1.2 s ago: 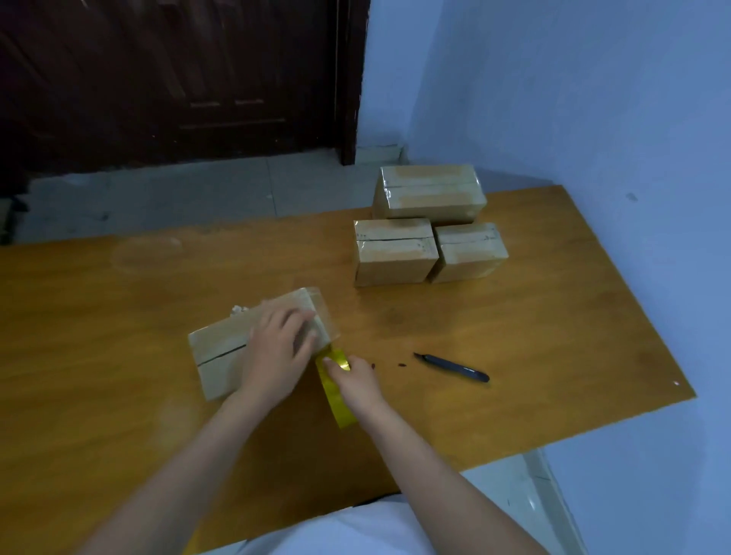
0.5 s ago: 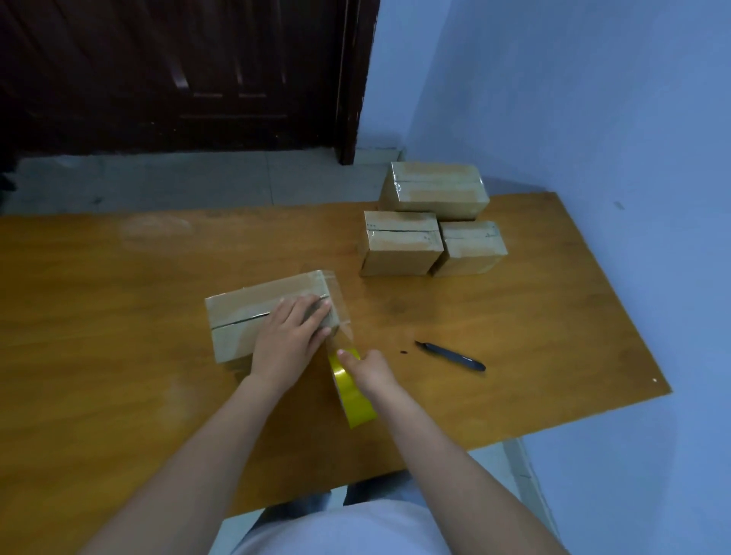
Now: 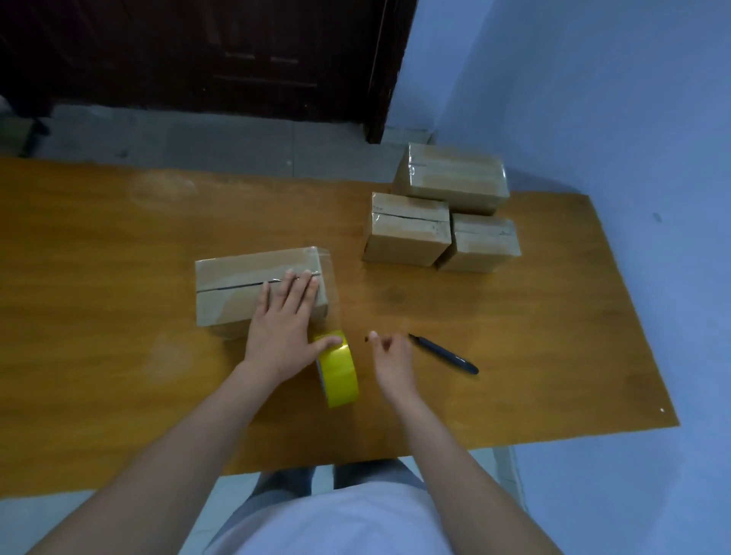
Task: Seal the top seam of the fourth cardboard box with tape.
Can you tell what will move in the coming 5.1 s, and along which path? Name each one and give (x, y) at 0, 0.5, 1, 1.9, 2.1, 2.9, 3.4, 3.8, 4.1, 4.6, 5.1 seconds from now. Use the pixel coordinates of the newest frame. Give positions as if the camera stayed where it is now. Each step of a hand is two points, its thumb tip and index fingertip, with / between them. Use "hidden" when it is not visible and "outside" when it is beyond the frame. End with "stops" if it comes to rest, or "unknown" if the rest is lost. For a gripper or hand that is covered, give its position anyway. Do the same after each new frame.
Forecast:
yellow tape roll: (337, 370) (338, 370) (339, 370) (338, 375) (336, 376) (423, 400) (382, 361) stops
black utility knife: (444, 354) (419, 321) (358, 322) (399, 319) stops
left hand: (343, 334)/(310, 281) (344, 339)/(314, 272) (344, 339)/(314, 274) (345, 332)/(312, 275) (338, 311)/(312, 273) (298, 329)/(305, 293) (307, 317)/(310, 286) (311, 317)/(310, 285) stops
right hand: (375, 332)/(381, 340) (413, 325)/(413, 321) (364, 330)/(368, 321) (318, 333)/(309, 335) (323, 335)/(312, 336) (396, 361)/(389, 373) (354, 325)/(357, 329) (322, 288)/(316, 283) (321, 277)/(314, 272) (317, 259)/(311, 251) (322, 258)/(322, 266)

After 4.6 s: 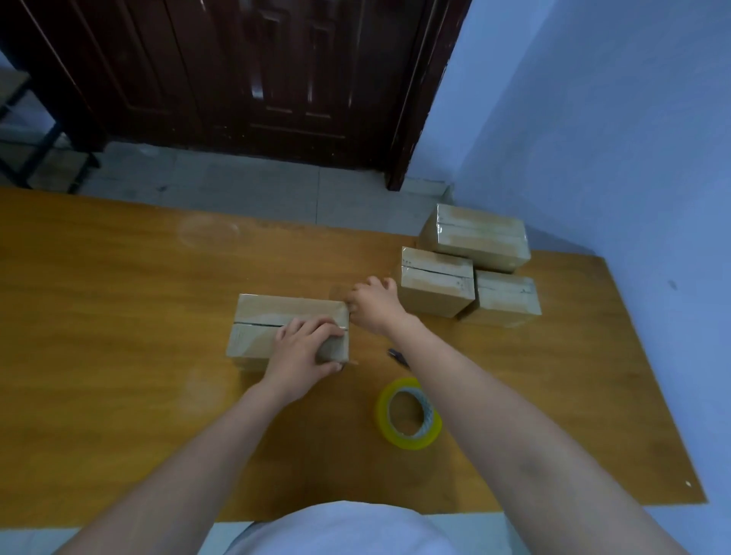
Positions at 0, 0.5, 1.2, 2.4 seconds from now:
left hand: (344, 362)/(344, 331) (343, 361)/(344, 330) (342, 361)/(343, 330) (260, 309)/(240, 285)
right hand: (350, 308)/(343, 299) (353, 307)/(354, 315) (356, 366)/(353, 341) (345, 318)/(349, 322)

